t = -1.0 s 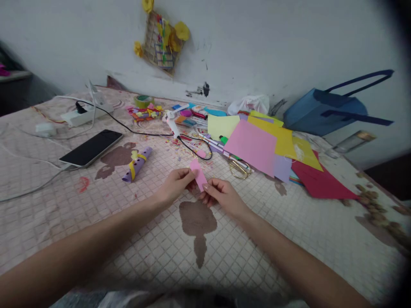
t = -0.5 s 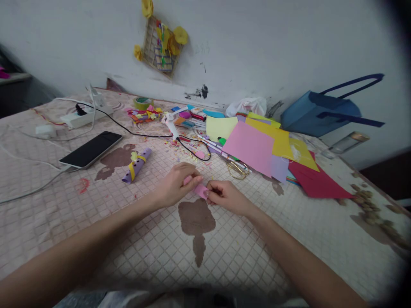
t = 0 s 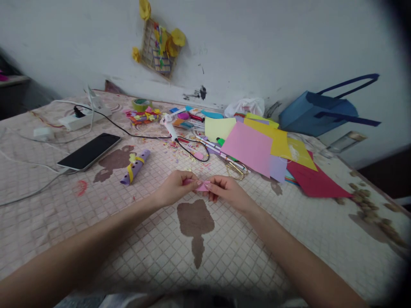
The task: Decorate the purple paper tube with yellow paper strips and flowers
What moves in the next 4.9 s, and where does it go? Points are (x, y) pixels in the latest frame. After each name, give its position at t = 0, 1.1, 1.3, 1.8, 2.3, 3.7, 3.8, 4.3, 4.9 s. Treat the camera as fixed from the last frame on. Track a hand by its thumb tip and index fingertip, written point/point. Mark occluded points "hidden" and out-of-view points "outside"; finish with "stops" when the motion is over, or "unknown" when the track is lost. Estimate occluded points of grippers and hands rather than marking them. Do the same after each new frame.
small pink paper strip: (202, 187) (201, 187) (201, 187) (199, 179) (202, 184) (185, 163) (185, 163) (186, 165) (191, 169)
gold-handled scissors: (234, 168) (234, 168) (234, 168) (234, 168) (234, 168) (206, 185) stops
left hand: (202, 182)/(200, 189) (201, 186)/(196, 192) (201, 185)/(195, 193) (198, 179)/(192, 186) (201, 184)/(193, 191) (186, 163)/(182, 165) (186, 163)/(182, 165) (186, 165)/(184, 168) (191, 170)/(187, 177)
right hand: (206, 185)/(206, 191) (209, 180)/(207, 191) (206, 184)/(207, 192) (229, 165)/(231, 168) (214, 174)/(214, 181) (221, 179)/(200, 207) (221, 180)/(200, 209) (221, 179)/(200, 208) (220, 180)/(210, 207)

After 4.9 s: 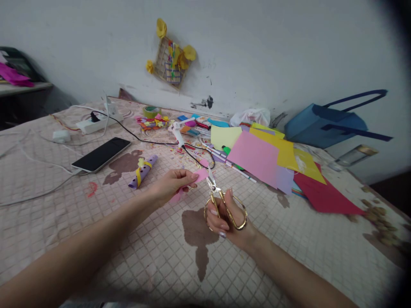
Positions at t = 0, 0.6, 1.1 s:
small pink paper strip: (198, 176) (198, 176) (206, 189)
gold-handled scissors: (216, 192) (220, 192) (229, 178)
left hand: (198, 177)/(194, 184) (198, 177)/(193, 183) (205, 187)/(198, 199)
right hand: (228, 189)/(217, 216) (231, 191)/(220, 214) (215, 190)/(216, 187)

